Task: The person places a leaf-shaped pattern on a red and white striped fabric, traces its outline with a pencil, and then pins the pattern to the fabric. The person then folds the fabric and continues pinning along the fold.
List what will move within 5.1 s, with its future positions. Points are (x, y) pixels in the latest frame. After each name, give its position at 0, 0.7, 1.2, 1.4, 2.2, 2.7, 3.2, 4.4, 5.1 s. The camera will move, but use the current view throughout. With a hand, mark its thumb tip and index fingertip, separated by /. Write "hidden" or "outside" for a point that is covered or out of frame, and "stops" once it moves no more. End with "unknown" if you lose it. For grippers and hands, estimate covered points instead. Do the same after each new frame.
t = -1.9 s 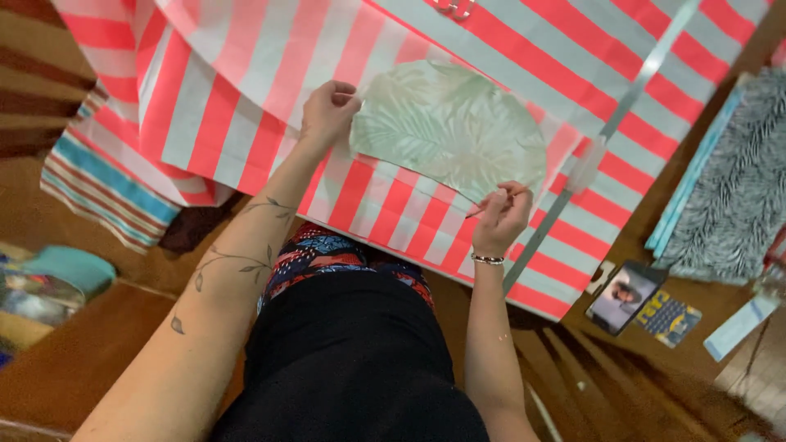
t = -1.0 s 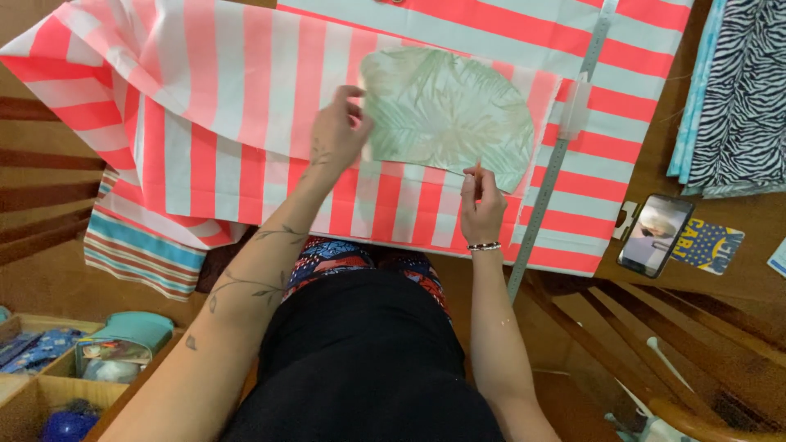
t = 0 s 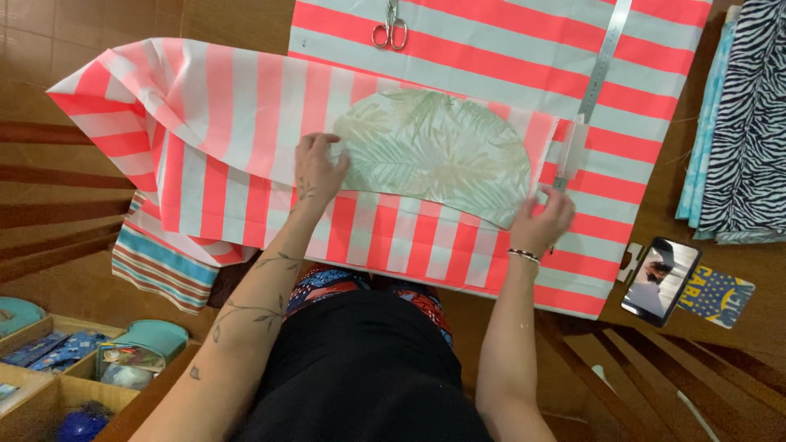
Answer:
green leaf-print pattern piece: (430, 149) (469, 144) (479, 158) (489, 157) outside outside (522, 12) stops
rectangular red and white striped fabric: (516, 80) (516, 80) (516, 80) (516, 80) (516, 80) (516, 80) (516, 80) (516, 80) outside
left hand: (345, 156)/(337, 142) (466, 203)/(470, 180) (472, 160)/(450, 146) (485, 161)/(483, 148) outside outside (314, 20)/(305, 5) outside outside
right hand: (533, 200)/(542, 190) (454, 166)/(468, 151) (504, 171)/(533, 155) (511, 160)/(544, 147) outside outside (506, 13)/(506, 12) (307, 39)/(315, 36) outside

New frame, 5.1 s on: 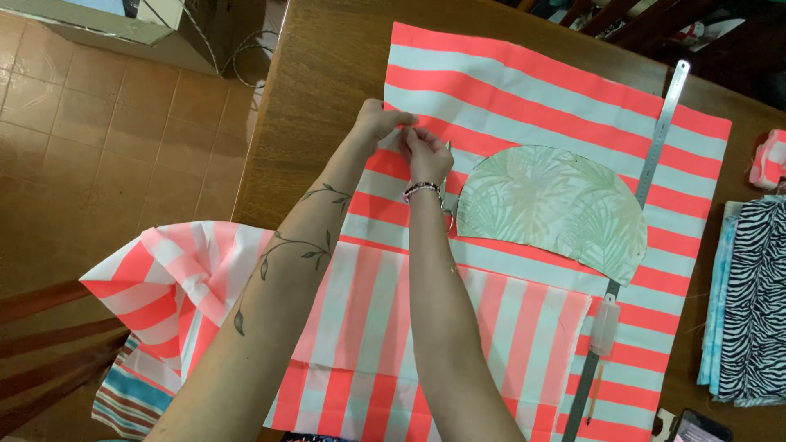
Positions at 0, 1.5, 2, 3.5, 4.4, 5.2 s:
long folded red and white striped fabric: (350, 331) (350, 331) (384, 332) (399, 358) (405, 361) (427, 360)
rectangular red and white striped fabric: (534, 246) (530, 261) (518, 246) stops
left hand: (418, 122)/(403, 118) (449, 79)/(423, 68) (479, 283)/(486, 269) (486, 288)/(482, 276) (491, 286)/(493, 285) (529, 294)/(528, 286)
right hand: (408, 130)/(415, 130) (468, 157)/(470, 155) (484, 344)/(483, 339) (509, 296)/(507, 293) (505, 292)/(502, 293) (510, 317)/(515, 315)

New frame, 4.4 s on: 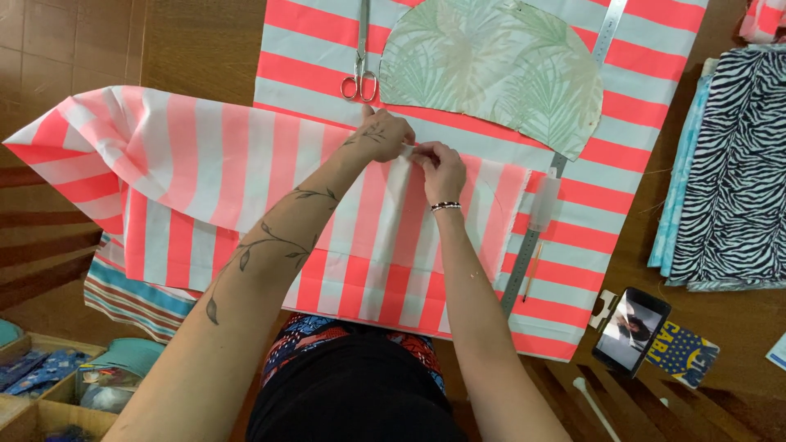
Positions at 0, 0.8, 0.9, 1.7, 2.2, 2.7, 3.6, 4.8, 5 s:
long folded red and white striped fabric: (313, 221) (340, 223) (341, 220) (350, 235) (352, 234) (347, 230) (318, 228) (313, 243) (313, 244)
left hand: (405, 149)/(410, 150) (449, 160)/(453, 154) (474, 185)/(475, 155) (526, 200)/(520, 211) (505, 233)/(512, 228) (502, 217)/(508, 225) (387, 232)/(389, 228) (392, 257)/(388, 260) (390, 258)/(387, 261)
right hand: (419, 154)/(414, 154) (434, 188)/(438, 185) (461, 209)/(457, 205) (503, 254)/(501, 250) (506, 249)/(505, 245) (508, 245)/(510, 248) (405, 210)/(413, 212) (401, 263)/(401, 258) (399, 258)/(402, 255)

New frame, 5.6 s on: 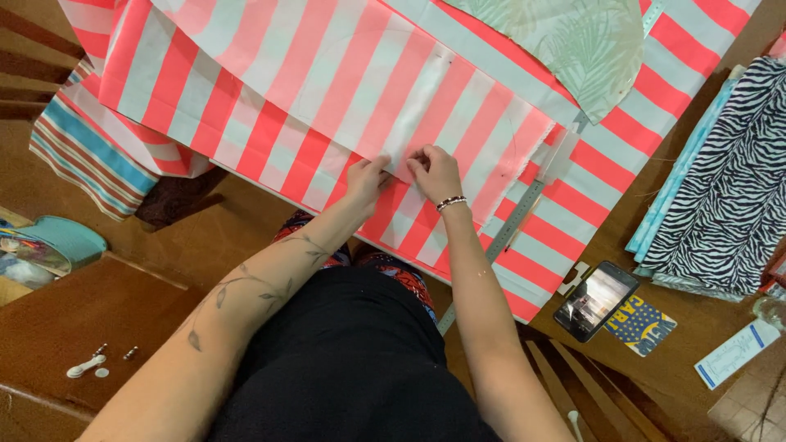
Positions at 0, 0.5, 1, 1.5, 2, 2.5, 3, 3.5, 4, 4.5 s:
long folded red and white striped fabric: (319, 110) (316, 110) (316, 110) (294, 76) (292, 61) (282, 47) (282, 64) (275, 42) (278, 48) (272, 47)
left hand: (391, 156)/(385, 160) (364, 174)/(374, 161) (404, 147)/(411, 108) outside outside (321, 15)/outside (322, 27)/outside (313, 11)/outside (328, 22)/outside (301, 58)/(303, 55)
right hand: (407, 162)/(411, 160) (428, 126)/(427, 128) (461, 97)/(464, 97) (432, 74)/(432, 78) (345, 62)/(345, 66) (345, 59)/(345, 66) (316, 65)/(314, 69) (307, 66)/(311, 73) (308, 53)/(309, 67) (312, 66)/(317, 73)

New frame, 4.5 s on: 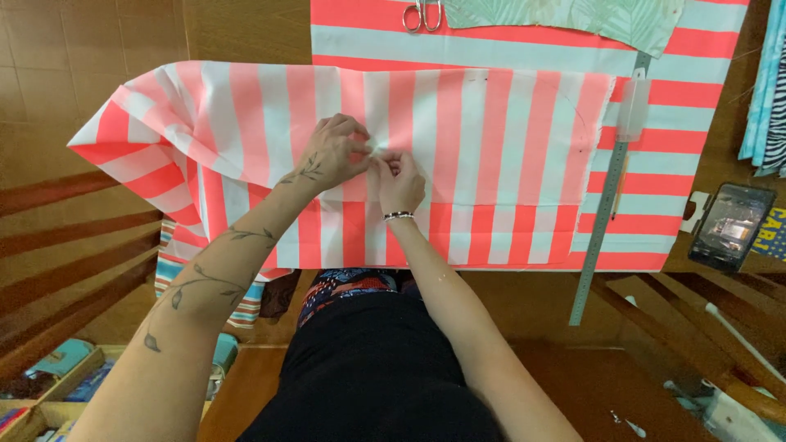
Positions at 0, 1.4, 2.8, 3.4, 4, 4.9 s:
long folded red and white striped fabric: (344, 166) (378, 175) (374, 197) (380, 190) (389, 188) (404, 205)
left hand: (368, 158)/(366, 154) (302, 272)/(281, 275) (338, 264)/(335, 262) (332, 274)/(333, 270) (426, 261)/(420, 249) (502, 268)/(492, 260)
right hand: (378, 160)/(384, 162) (385, 284)/(376, 258) (335, 286)/(349, 276) (353, 319)/(357, 295) (509, 97)/(512, 94) (494, 178)/(493, 170)

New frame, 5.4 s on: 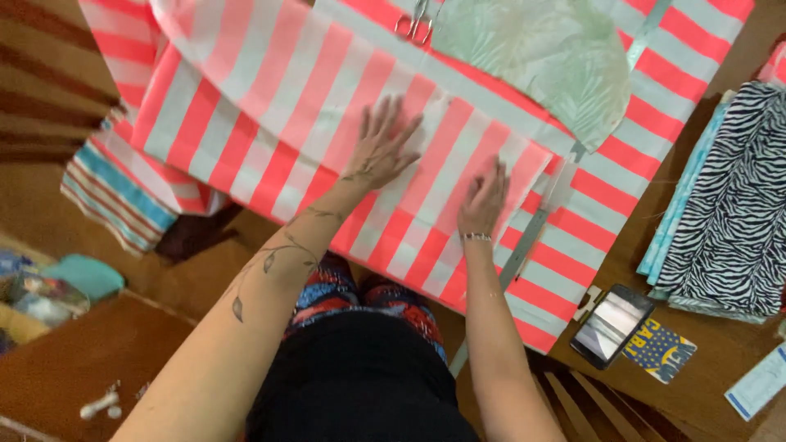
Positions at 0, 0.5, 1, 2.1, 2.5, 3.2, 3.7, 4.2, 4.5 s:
long folded red and white striped fabric: (325, 129) (325, 129) (325, 129) (325, 129) (325, 129) (325, 129) (327, 151) (328, 150) (331, 143)
left hand: (420, 152)/(422, 114) (434, 152)/(418, 90) (432, 168)/(444, 96) (409, 190)/(401, 160) (407, 189)/(398, 166) (368, 196)/(347, 172) (319, 225)/(302, 234) (388, 189)/(369, 210) (407, 186)/(380, 201)
right hand: (476, 178)/(493, 162) (483, 178)/(486, 177) (482, 178)/(484, 179) (433, 127)/(435, 131) (410, 180)/(410, 177) (408, 192)/(409, 191) (409, 193)/(407, 190) (411, 197)/(409, 194) (413, 197)/(412, 194)

